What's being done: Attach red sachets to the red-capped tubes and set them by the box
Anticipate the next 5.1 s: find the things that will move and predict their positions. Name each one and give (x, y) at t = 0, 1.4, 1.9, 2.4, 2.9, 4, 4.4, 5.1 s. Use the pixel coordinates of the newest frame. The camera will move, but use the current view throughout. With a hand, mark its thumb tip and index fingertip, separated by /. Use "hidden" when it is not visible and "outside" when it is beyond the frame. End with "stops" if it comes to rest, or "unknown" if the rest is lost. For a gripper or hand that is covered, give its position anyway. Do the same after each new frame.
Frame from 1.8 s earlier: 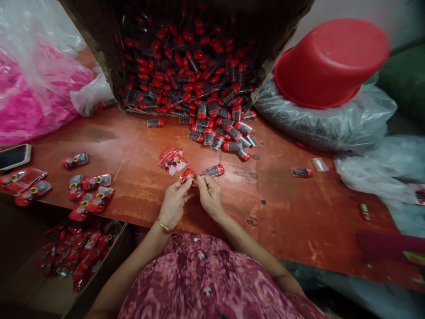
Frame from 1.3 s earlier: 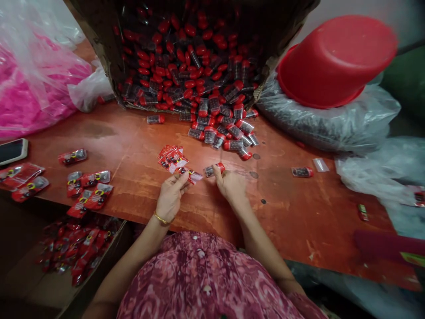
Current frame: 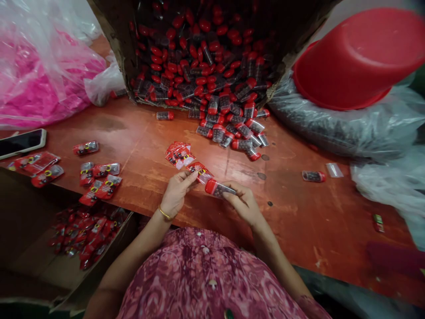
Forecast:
red-capped tube: (220, 189) (212, 182) (205, 177) (195, 172) (126, 167) stops
red printed sachet: (199, 172) (201, 166) (196, 167) (192, 169) (123, 167) stops
red-capped tube: (242, 144) (242, 144) (242, 144) (242, 144) (224, 162) (226, 169) (226, 169) (223, 187)
red printed sachet: hidden hidden hidden hidden (181, 156) (201, 165) (193, 174) (196, 170)
left hand: (201, 172)/(199, 173) (208, 175)/(203, 176) (207, 172)/(206, 180) (202, 175)/(202, 180) (157, 157)/(161, 155) (200, 170)/(200, 176) (196, 172)/(194, 174) (199, 170)/(197, 174)
right hand: (224, 194)/(218, 194) (215, 187)/(210, 183) (208, 186)/(205, 185) (199, 178)/(207, 175) (221, 166)/(224, 156) (210, 165)/(208, 175) (211, 177)/(207, 176) (227, 187)/(224, 184)

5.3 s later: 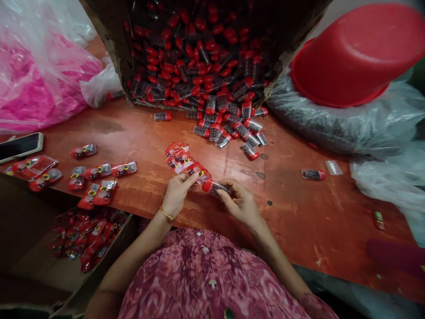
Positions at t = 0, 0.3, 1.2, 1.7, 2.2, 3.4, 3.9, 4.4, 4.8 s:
red-capped tube: (216, 188) (212, 185) (201, 174) (199, 170) (192, 169) (95, 172) stops
red printed sachet: (198, 173) (194, 171) (189, 165) (196, 166) (189, 166) (92, 174) stops
red-capped tube: (250, 151) (250, 151) (250, 151) (250, 151) (250, 151) (217, 171) (227, 167) (222, 169) (223, 169)
red printed sachet: hidden hidden hidden hidden hidden (183, 156) (204, 167) (196, 172) (188, 168)
left hand: (201, 173)/(200, 177) (200, 173)/(199, 174) (206, 168)/(208, 171) (206, 172)/(210, 183) (202, 171)/(206, 175) (185, 162)/(188, 156) (198, 168)/(202, 173) (200, 172)/(197, 174) (192, 168)/(189, 171)
right hand: (219, 192)/(217, 188) (216, 188)/(214, 184) (205, 178)/(207, 175) (208, 175)/(210, 173) (200, 177)/(202, 175) (212, 172)/(209, 168) (212, 166)/(210, 176) (220, 170)/(223, 175) (222, 171)/(221, 162)

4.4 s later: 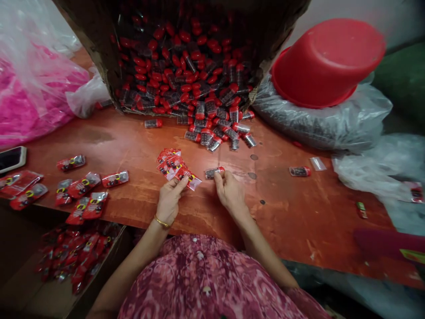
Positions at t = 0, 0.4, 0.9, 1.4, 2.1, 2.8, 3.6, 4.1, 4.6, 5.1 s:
red-capped tube: (214, 173) (215, 172) (216, 187) (210, 194) (197, 182) (192, 181) (181, 175) (132, 183) (86, 190) (86, 190)
red printed sachet: (188, 178) (181, 174) (186, 177) (191, 181) (183, 174) (182, 174) (176, 171) (129, 181) (81, 190) (81, 190)
red-capped tube: (206, 137) (206, 137) (206, 137) (206, 137) (206, 137) (206, 137) (206, 137) (201, 145) (212, 170) (207, 167)
red-capped tube: (214, 144) (214, 144) (214, 144) (214, 144) (214, 144) (214, 144) (214, 144) (216, 155) (218, 166) (220, 167)
red-capped tube: hidden hidden hidden hidden hidden hidden hidden hidden (223, 164) (231, 170)
red printed sachet: hidden hidden hidden hidden hidden hidden hidden hidden (174, 161) (186, 166)
left hand: (192, 177)/(189, 180) (184, 174)/(182, 177) (187, 174)/(186, 178) (198, 182)/(196, 182) (198, 176)/(197, 176) (198, 178)/(201, 180) (188, 178)/(193, 181) (65, 192)/(85, 177) (177, 170)/(177, 165) (177, 172)/(178, 165)
right hand: (213, 173)/(216, 178) (214, 175)/(213, 166) (217, 189)/(211, 185) (209, 199)/(204, 194) (198, 186)/(201, 183) (195, 186)/(196, 185) (184, 185)/(192, 186) (197, 149)/(197, 138) (217, 180)/(216, 165) (186, 173)/(188, 168)

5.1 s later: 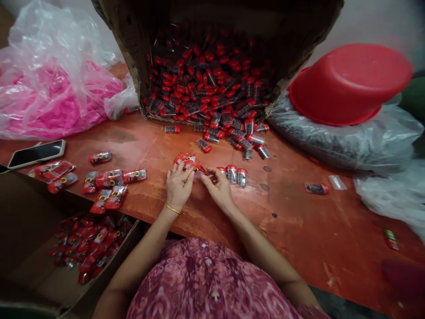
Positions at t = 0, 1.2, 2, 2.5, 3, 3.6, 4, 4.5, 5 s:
red-capped tube: (221, 174) (221, 174) (227, 187) (225, 200) (223, 197) (215, 191) (216, 190) (213, 187) (213, 186)
red printed sachet: (200, 170) (199, 171) (200, 174) (203, 182) (206, 182) (193, 180) (199, 176) (202, 173) (200, 171)
left hand: (192, 174)/(193, 168) (203, 176)/(199, 183) (200, 170)/(198, 180) (207, 174)/(203, 184) (206, 176)/(205, 182) (214, 181)/(212, 182) (212, 179)/(211, 179) (213, 181)/(214, 182) (212, 178)/(212, 179)
right hand: (201, 176)/(203, 171) (202, 177)/(204, 190) (226, 189)/(225, 188) (225, 203)/(223, 203) (221, 198)/(222, 199) (214, 194)/(213, 193) (213, 193)/(213, 190) (216, 194)/(212, 191) (213, 196)/(213, 192)

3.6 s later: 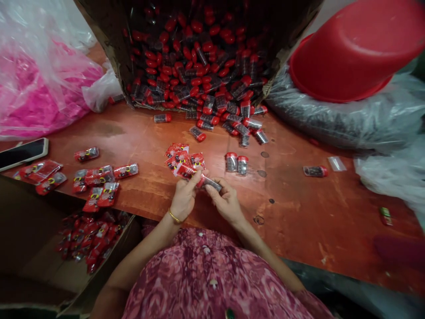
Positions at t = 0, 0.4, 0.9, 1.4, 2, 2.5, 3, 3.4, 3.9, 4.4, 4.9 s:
red-capped tube: (208, 183) (209, 182) (205, 179) (206, 178) (208, 174) (217, 181) (216, 180) (216, 181) (217, 181) (217, 181) (209, 181)
red printed sachet: (187, 172) (192, 167) (195, 164) (193, 163) (204, 166) (215, 181) (215, 179) (214, 180) (214, 180) (211, 175) (204, 166)
left hand: (206, 173)/(205, 173) (204, 171)/(204, 170) (205, 172)/(208, 173) (204, 170)/(205, 170) (212, 177)/(212, 174) (213, 187)/(218, 180) (212, 186)/(214, 180) (208, 187)/(212, 179) (214, 187)/(214, 180) (217, 180)/(216, 178) (205, 161)/(199, 177)
right hand: (208, 186)/(207, 184) (207, 185)/(206, 182) (209, 185)/(205, 182) (207, 188)/(207, 184) (214, 184)/(210, 177) (214, 187)/(212, 182) (213, 189)/(210, 181) (211, 188)/(210, 186) (216, 187)/(212, 182) (211, 189)/(215, 189) (208, 188)/(212, 193)

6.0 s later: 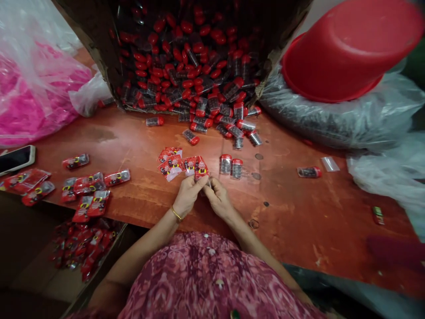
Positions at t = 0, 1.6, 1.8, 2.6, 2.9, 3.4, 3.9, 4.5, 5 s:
red-capped tube: (206, 178) (209, 184) (203, 192) (217, 184) (219, 180) (219, 180) (219, 176) (236, 187) (238, 186)
red printed sachet: (201, 169) (188, 158) (201, 149) (192, 163) (210, 185) (211, 183) (194, 184) (202, 179) (204, 180)
left hand: (209, 177)/(210, 179) (186, 145)/(189, 153) (206, 151)/(203, 159) (199, 160)/(196, 166) (213, 188)/(206, 195) (211, 189)/(208, 186) (197, 178)/(194, 182) (201, 176)/(198, 179) (203, 175)/(201, 181)
right hand: (204, 185)/(206, 191) (210, 190)/(212, 198) (206, 196)/(209, 202) (217, 188)/(215, 187) (220, 182)/(220, 174) (218, 183)/(215, 187) (218, 185)/(212, 173) (238, 181)/(237, 179) (243, 185)/(246, 187)

